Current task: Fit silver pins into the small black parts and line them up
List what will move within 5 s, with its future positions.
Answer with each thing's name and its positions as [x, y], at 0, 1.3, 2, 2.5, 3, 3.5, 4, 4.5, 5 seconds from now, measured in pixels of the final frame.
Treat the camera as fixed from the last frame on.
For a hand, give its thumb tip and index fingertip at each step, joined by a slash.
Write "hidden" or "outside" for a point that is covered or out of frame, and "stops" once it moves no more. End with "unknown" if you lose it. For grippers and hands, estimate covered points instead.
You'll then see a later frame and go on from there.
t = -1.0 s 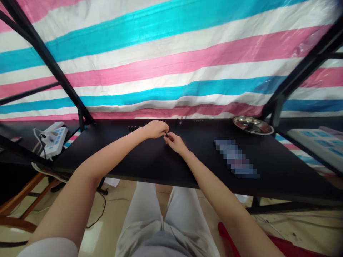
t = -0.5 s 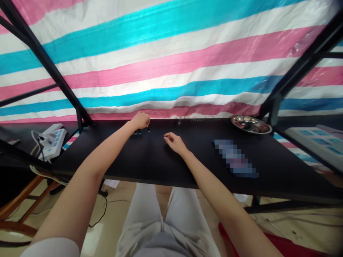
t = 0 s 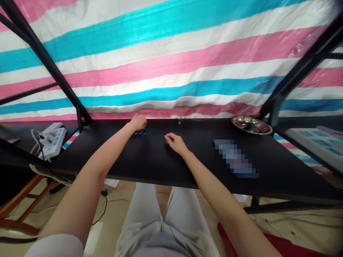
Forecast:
silver pin: [180, 122] [180, 122] [180, 122] [180, 122] [180, 122] [177, 123] [174, 123] [170, 130] [169, 131]
left hand: [142, 127]/[144, 127] [157, 124]/[158, 121] [175, 124]/[179, 116] [173, 122]/[174, 120] [158, 132]/[158, 130] stops
right hand: [166, 138]/[165, 139] [170, 136]/[168, 137] [173, 135]/[171, 136] [176, 134]/[175, 136] [174, 131]/[176, 127] [173, 126]/[176, 123] [174, 131]/[173, 128] [175, 129]/[175, 129] [175, 128]/[175, 129]

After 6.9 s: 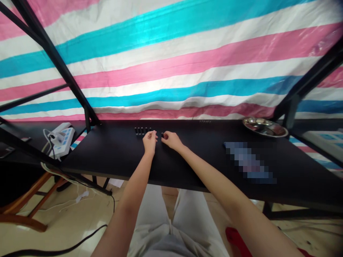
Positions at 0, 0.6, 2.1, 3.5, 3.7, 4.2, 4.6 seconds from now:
small black part: [162, 135] [155, 133] [156, 131] stops
left hand: [155, 132]/[157, 133] [146, 134]/[149, 135] [162, 136]/[162, 135] [169, 145]/[172, 140] [169, 145]/[171, 140] [149, 132]/[153, 133] [147, 132]/[150, 134]
right hand: [162, 139]/[163, 139] [154, 134]/[156, 134] [167, 137]/[165, 134] [177, 143]/[174, 137] [176, 144]/[174, 138] [161, 134]/[161, 129] [156, 133]/[157, 132]

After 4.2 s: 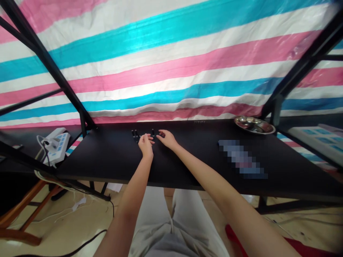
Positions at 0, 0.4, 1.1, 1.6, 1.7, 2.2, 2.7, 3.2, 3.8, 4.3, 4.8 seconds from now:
small black part: [153, 133] [154, 131] [164, 137] [167, 139] [168, 139] [168, 139] [167, 140] [165, 140] [164, 140] [161, 140] [160, 142]
left hand: [146, 134]/[150, 135] [144, 135]/[148, 136] [160, 134]/[160, 137] [166, 138]/[163, 137] [167, 139]/[164, 138] [167, 138]/[165, 139] [163, 137]/[164, 144] [162, 134]/[164, 146] [161, 136]/[161, 144] [157, 135]/[157, 143] [157, 135]/[158, 144]
right hand: [158, 136]/[158, 131] [153, 135]/[154, 134] [169, 139]/[165, 137] [172, 135]/[171, 139] [173, 135]/[173, 142] [173, 134]/[174, 143] [172, 135]/[173, 144] [171, 136]/[172, 144] [170, 137]/[171, 142] [169, 141]/[168, 140] [171, 139]/[170, 139]

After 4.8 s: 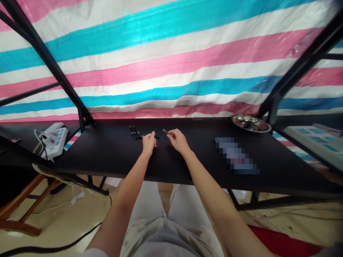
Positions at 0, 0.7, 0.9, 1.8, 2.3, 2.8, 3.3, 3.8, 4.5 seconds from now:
small black part: [147, 136] [147, 136] [147, 136] [147, 136] [147, 136] [147, 136] [147, 136] [146, 135] [164, 136]
silver pin: [166, 131] [161, 141] [166, 136] [180, 121] [183, 122] stops
left hand: [154, 131]/[155, 140] [157, 132]/[155, 143] [158, 133]/[157, 144] [162, 135]/[160, 145] [162, 135]/[159, 144] [152, 134]/[152, 137] [145, 139]/[145, 136] [144, 139]/[144, 136] [163, 137]/[164, 136]
right hand: [168, 136]/[167, 135] [160, 144]/[160, 144] [161, 144]/[162, 144] [179, 122]/[181, 122] [182, 124]/[182, 124] [183, 125]/[183, 123] [172, 130]/[172, 130] [169, 136]/[167, 135] [172, 130]/[173, 139]

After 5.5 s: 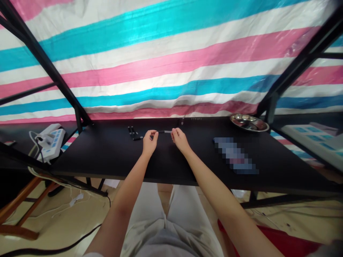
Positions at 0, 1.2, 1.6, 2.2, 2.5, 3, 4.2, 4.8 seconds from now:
small black part: [138, 138] [138, 138] [138, 138] [138, 138] [138, 138] [138, 138] [139, 138] [160, 135]
silver pin: [168, 131] [163, 135] [164, 138] [178, 124] [178, 122] [180, 123] stops
left hand: [157, 133]/[157, 133] [162, 136]/[161, 135] [161, 138]/[162, 136] [160, 141]/[162, 140] [161, 142]/[164, 142] [163, 143]/[165, 143] [139, 141]/[139, 136] [158, 138]/[161, 135]
right hand: [173, 129]/[173, 136] [163, 139]/[162, 139] [162, 141]/[162, 141] [178, 125]/[178, 126] [178, 124]/[178, 125] [180, 125]/[180, 124] unknown

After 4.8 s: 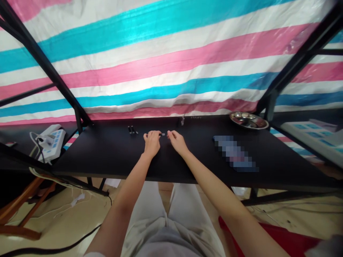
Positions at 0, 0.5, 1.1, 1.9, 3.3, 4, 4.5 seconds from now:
silver pin: [163, 134] [167, 136] [167, 135] [165, 137] [178, 126] [179, 124] [182, 123]
right hand: [168, 132]/[169, 138] [169, 132]/[170, 141] [169, 131]/[171, 140] [165, 138]/[163, 138] [176, 128]/[178, 129] [178, 125]/[178, 125] [182, 126]/[181, 125]

